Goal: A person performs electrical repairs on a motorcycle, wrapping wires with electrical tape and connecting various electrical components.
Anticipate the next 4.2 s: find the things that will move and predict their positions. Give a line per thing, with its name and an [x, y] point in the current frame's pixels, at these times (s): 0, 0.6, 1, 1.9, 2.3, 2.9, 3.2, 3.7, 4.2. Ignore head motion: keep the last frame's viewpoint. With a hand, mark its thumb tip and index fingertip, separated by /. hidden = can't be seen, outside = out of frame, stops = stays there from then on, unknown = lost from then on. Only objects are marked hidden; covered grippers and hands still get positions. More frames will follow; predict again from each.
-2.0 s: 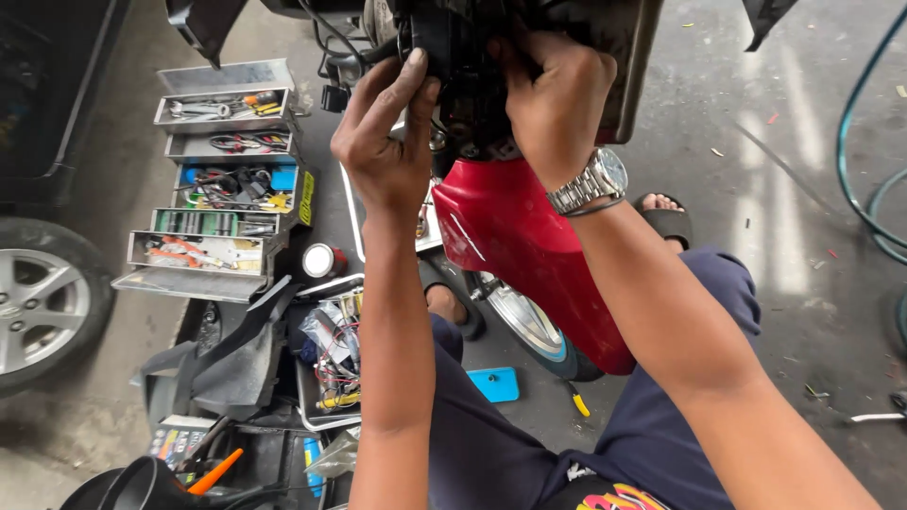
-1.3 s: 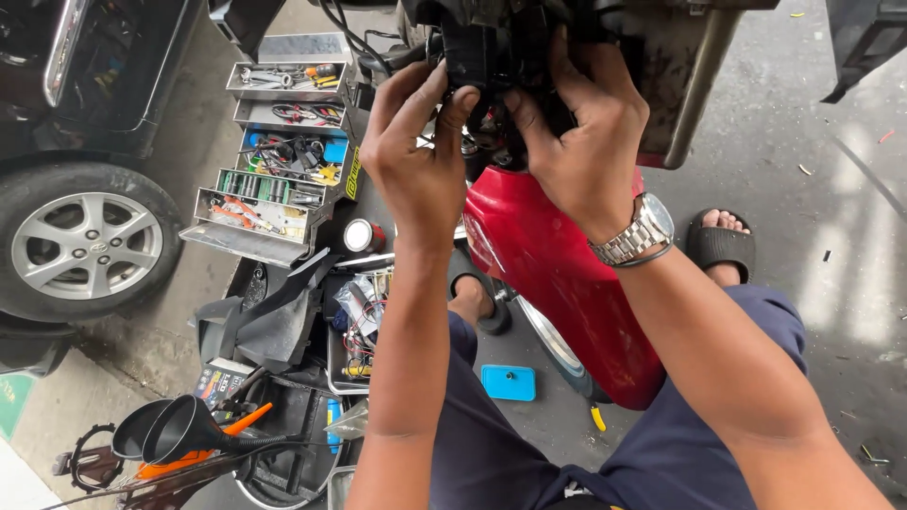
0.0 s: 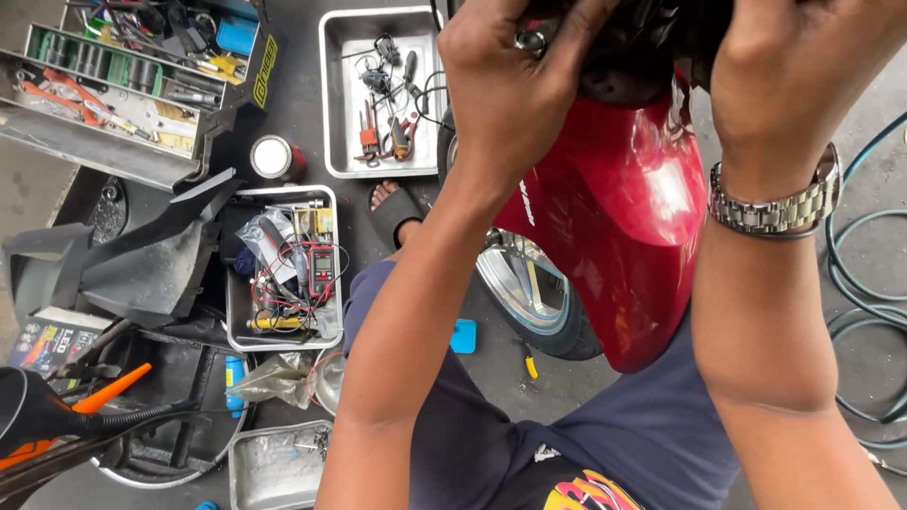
black wiring harness with connectors: [638, 35] [645, 14] [640, 24] [599, 12] [584, 28] [596, 33] [610, 22] [600, 39] [610, 33]
left hand: outside [597, 37]/outside [625, 28]/outside [627, 57]/outside [627, 74]/outside [623, 80]/[551, 76] [617, 73]/[602, 42] [543, 30]/[577, 55] [562, 31]/[608, 59]

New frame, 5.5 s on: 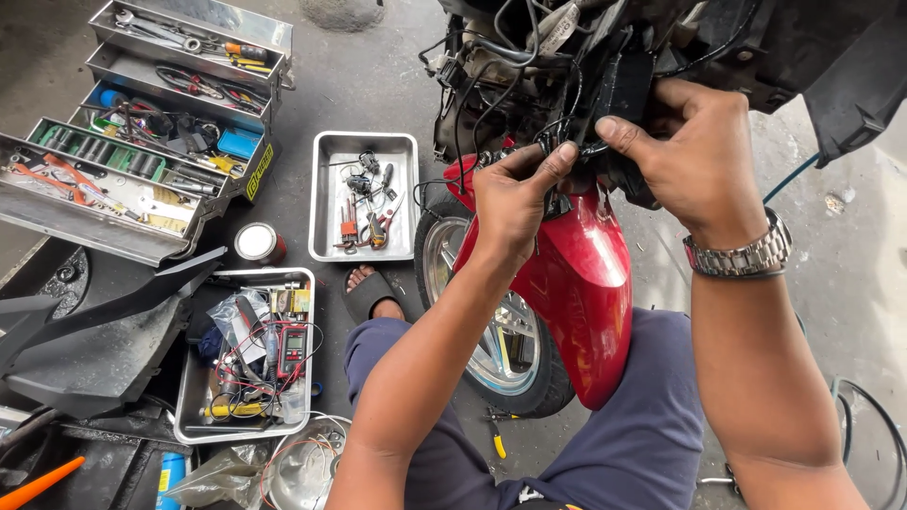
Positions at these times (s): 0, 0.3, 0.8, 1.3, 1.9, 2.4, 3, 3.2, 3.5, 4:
black electronic module box: [624, 88] [621, 93] [611, 95] [604, 90] [607, 78] [609, 70] [609, 70] [608, 68] [608, 70] hidden
black wiring harness with connectors: [570, 146] [568, 146] [564, 146] [572, 139] [574, 128] [576, 139] [569, 137] [571, 135] [585, 138] [586, 136]
left hand: [574, 151]/[559, 159] [577, 151]/[550, 150] [574, 151]/[547, 156] [579, 150]/[553, 156] [589, 147]/[564, 137] [594, 171]/[567, 146] [565, 154]/[520, 94] [566, 147]/[549, 110] [580, 130]/[567, 109] [588, 98]/[574, 87]
right hand: [597, 124]/[613, 113] [592, 132]/[611, 103] [573, 132]/[600, 114] [589, 101]/[634, 152] [598, 79]/[616, 97] [590, 92]/[615, 99] [593, 86]/[620, 101] [593, 85]/[616, 102] [595, 86]/[620, 99] [603, 75]/[616, 100]

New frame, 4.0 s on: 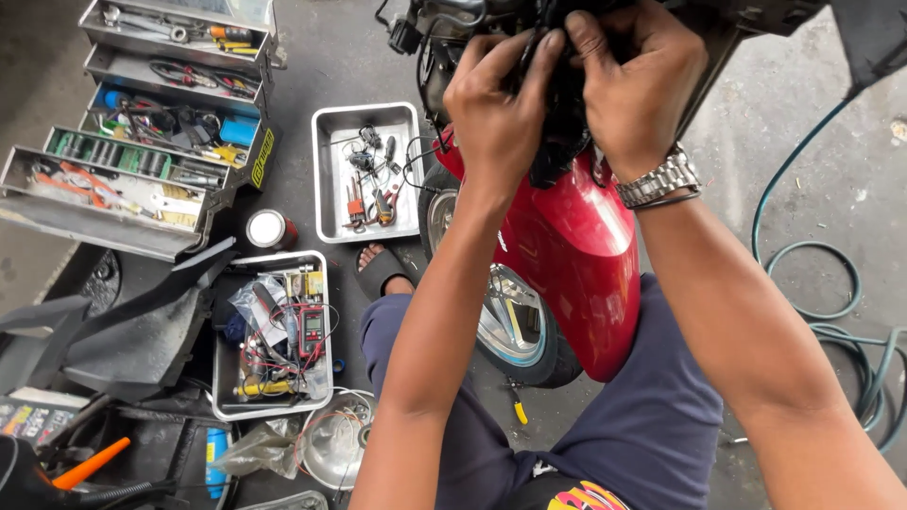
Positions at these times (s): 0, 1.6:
black wiring harness with connectors: [558, 88] [575, 106]
left hand: [552, 41]/[539, 30] [536, 23]/[501, 60]
right hand: [573, 9]/[592, 38] [612, 20]/[627, 32]

